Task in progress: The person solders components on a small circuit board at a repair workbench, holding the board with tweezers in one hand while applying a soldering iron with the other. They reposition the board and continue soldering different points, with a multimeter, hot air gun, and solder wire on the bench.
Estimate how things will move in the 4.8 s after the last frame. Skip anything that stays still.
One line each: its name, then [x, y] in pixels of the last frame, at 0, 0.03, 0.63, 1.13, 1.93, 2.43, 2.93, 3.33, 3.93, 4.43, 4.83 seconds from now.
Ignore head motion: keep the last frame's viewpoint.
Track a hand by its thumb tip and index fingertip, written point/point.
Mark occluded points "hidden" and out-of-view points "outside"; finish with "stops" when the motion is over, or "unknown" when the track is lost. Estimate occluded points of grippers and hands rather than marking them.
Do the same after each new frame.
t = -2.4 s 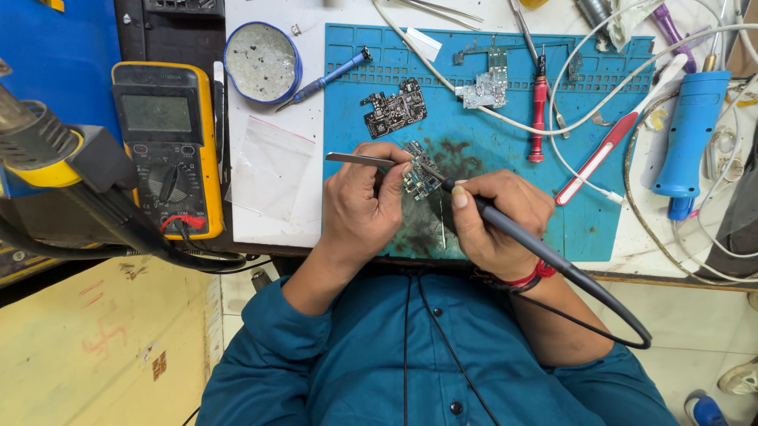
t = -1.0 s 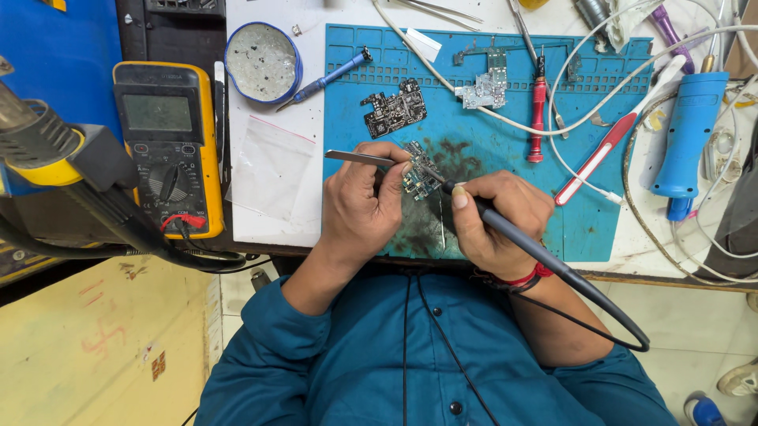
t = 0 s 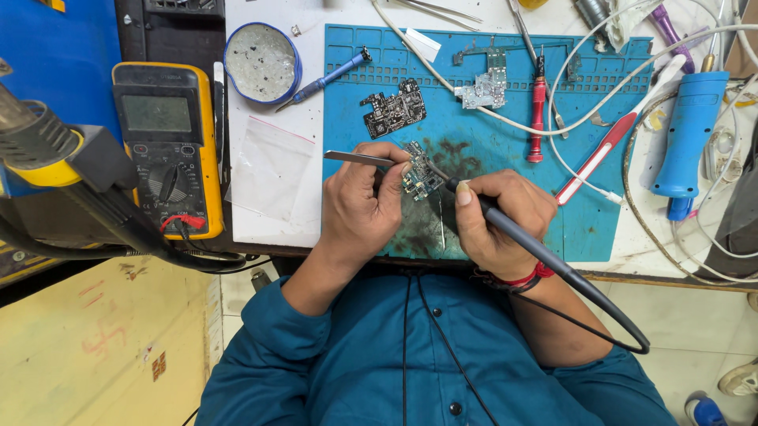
soldering iron: [507, 226] [507, 226] [508, 226] [508, 226] [494, 221] [450, 206] [470, 200] [526, 233] [516, 232] stops
metal tweezers: [365, 159] [365, 159] [365, 159] [365, 159] [352, 158] [319, 158] [344, 152] [374, 156] stops
small green circuit board: [419, 173] [419, 173] [419, 173] [419, 173] [420, 171] [410, 163] [428, 157] stops
left hand: [407, 162]/[401, 155] [407, 162]/[401, 155] [407, 162]/[401, 155] [408, 161]/[402, 155] [399, 158]/[395, 152] [373, 155]/[365, 144] [392, 154]/[386, 145] [412, 164]/[408, 155] stops
right hand: [462, 183]/[473, 192] [463, 183]/[472, 191] [461, 183]/[471, 190] [462, 182]/[472, 189] [455, 185]/[459, 165] [426, 194]/[428, 149] [432, 180]/[467, 138] [481, 195]/[489, 188] [469, 194]/[479, 196] stops

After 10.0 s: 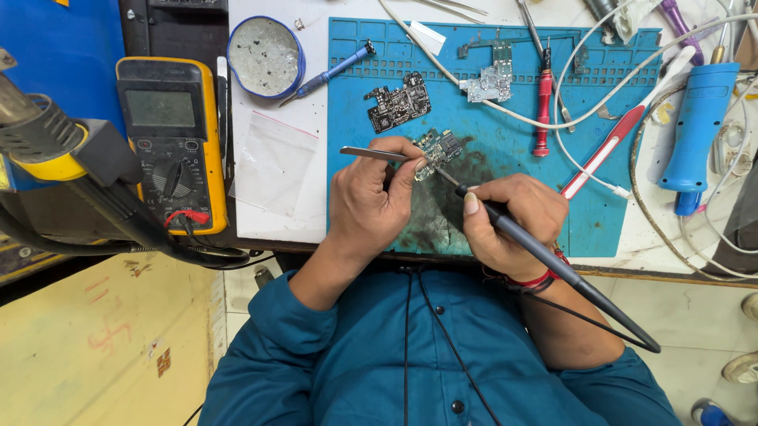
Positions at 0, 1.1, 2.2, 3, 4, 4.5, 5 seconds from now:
soldering iron: [518, 233] [510, 231] [509, 230] [507, 230] [503, 232] [500, 233] [558, 223]
metal tweezers: [381, 154] [375, 146] [377, 148] [377, 149] [375, 148] [375, 146] [371, 139]
left hand: [421, 159]/[413, 155] [416, 151]/[410, 145] [418, 151]/[412, 145] [416, 150]/[411, 146] [416, 150]/[410, 144] [415, 150]/[409, 144] [414, 144]/[406, 137]
right hand: [470, 192]/[479, 194] [465, 194]/[478, 189] [464, 191]/[476, 187] [463, 193]/[474, 187] [463, 194]/[474, 190] [465, 195]/[475, 191] [512, 175]/[518, 172]

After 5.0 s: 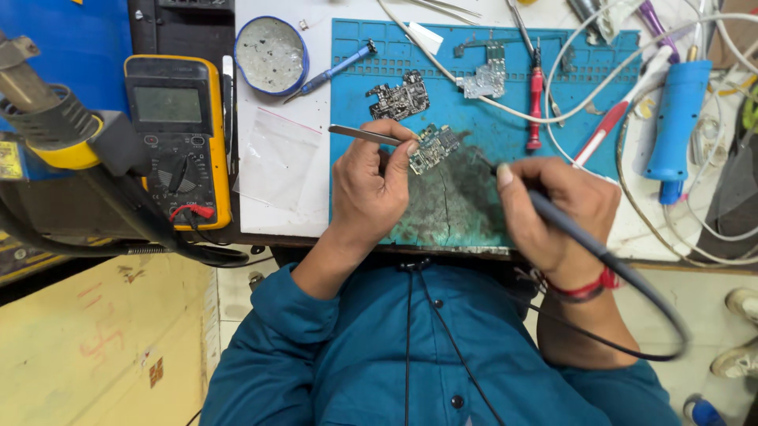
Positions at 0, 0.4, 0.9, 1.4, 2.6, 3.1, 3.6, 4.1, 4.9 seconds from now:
soldering iron: [551, 213] [466, 193] [467, 186] [507, 169] [511, 199] stops
metal tweezers: [371, 136] [347, 131] [359, 128] [356, 123] [363, 122] [370, 127] stops
left hand: [412, 141]/[404, 134] [396, 136]/[389, 126] [402, 136]/[395, 128] [401, 133]/[394, 124] [401, 132]/[394, 130] [406, 137]/[398, 135] stops
right hand: [506, 168]/[511, 166] [448, 172]/[440, 138] [441, 175]/[456, 135] [480, 144]/[511, 110] [463, 171]/[466, 174] stops

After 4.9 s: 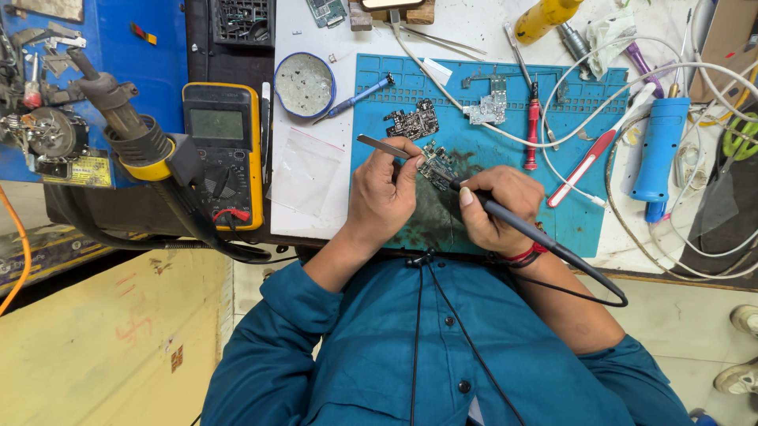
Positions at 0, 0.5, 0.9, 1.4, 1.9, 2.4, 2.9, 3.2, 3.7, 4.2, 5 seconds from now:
soldering iron: [506, 214] [507, 212] [513, 207] [511, 206] [509, 208] [508, 210] [507, 209] [507, 209] [507, 210] [506, 212] [460, 198]
right hand: [466, 185]/[470, 187] [468, 183]/[472, 185] [479, 174]/[488, 168] [471, 181]/[473, 176] [467, 183]/[472, 181] [466, 184]/[471, 181] [465, 185]/[470, 182] [465, 184]/[470, 183] [465, 186]/[471, 183] [465, 188]/[470, 184] [446, 187]/[447, 157]

